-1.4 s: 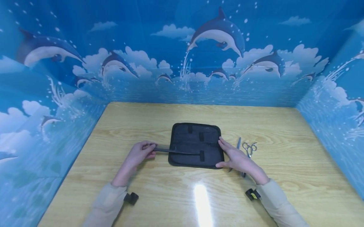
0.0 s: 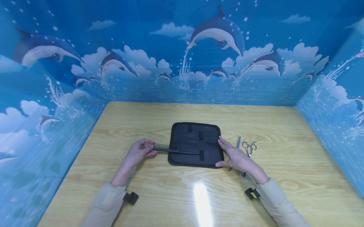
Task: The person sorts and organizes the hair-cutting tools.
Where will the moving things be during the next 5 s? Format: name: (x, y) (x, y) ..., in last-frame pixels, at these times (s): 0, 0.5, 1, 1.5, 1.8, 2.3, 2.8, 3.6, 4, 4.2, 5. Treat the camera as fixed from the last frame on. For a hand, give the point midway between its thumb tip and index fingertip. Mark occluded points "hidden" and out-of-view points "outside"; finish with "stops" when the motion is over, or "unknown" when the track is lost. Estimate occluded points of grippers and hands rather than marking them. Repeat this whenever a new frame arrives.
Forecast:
black tail comb: (175, 151) (178, 152) (181, 152) (184, 153) (185, 153) (187, 153) (188, 153) (189, 153) (191, 153) (192, 153) (194, 153)
left hand: (153, 146) (155, 146) (157, 147) (160, 148) (161, 148) (163, 149) (164, 150) (164, 150) (165, 151) (166, 151) (169, 149)

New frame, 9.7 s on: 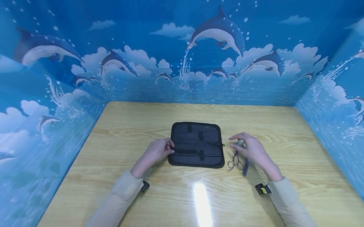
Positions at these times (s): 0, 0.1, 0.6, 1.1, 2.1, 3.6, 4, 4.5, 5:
silver thinning shears: (247, 161) (247, 161) (248, 157) (249, 158) (250, 157) (229, 145) (210, 147) (207, 157) (202, 150)
left hand: (173, 150) (173, 149) (171, 147) (171, 147) (171, 147) (193, 140) (210, 150) (209, 158) (204, 149)
right hand: (231, 143) (237, 142) (245, 146) (244, 147) (246, 145) (232, 132) (211, 136) (203, 146) (202, 144)

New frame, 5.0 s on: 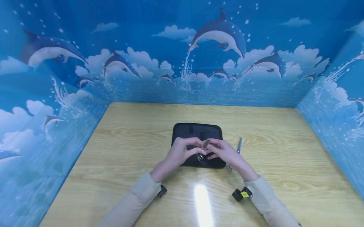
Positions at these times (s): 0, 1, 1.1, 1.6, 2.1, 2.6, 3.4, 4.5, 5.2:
silver thinning shears: (203, 149) (203, 145) (205, 143) (210, 136) (205, 137) (204, 138) (178, 123) (173, 128) (174, 129)
left hand: (205, 150) (203, 144) (201, 142) (195, 134) (192, 134) (190, 135) (165, 121) (159, 123) (163, 126)
right hand: (203, 144) (212, 136) (215, 134) (223, 131) (217, 135) (215, 135) (221, 129) (220, 134) (220, 134)

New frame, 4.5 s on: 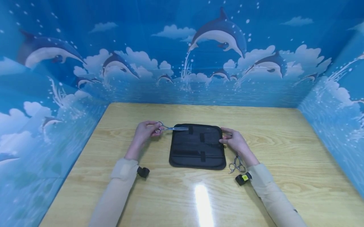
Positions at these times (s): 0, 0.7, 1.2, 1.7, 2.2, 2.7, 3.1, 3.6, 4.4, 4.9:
silver thinning shears: (172, 129) (174, 129) (178, 130) (182, 130) (184, 130) (186, 130) (186, 130) (187, 130) stops
left hand: (158, 124) (162, 127) (165, 129) (167, 130) (169, 130) (171, 129) (171, 129) (173, 129) stops

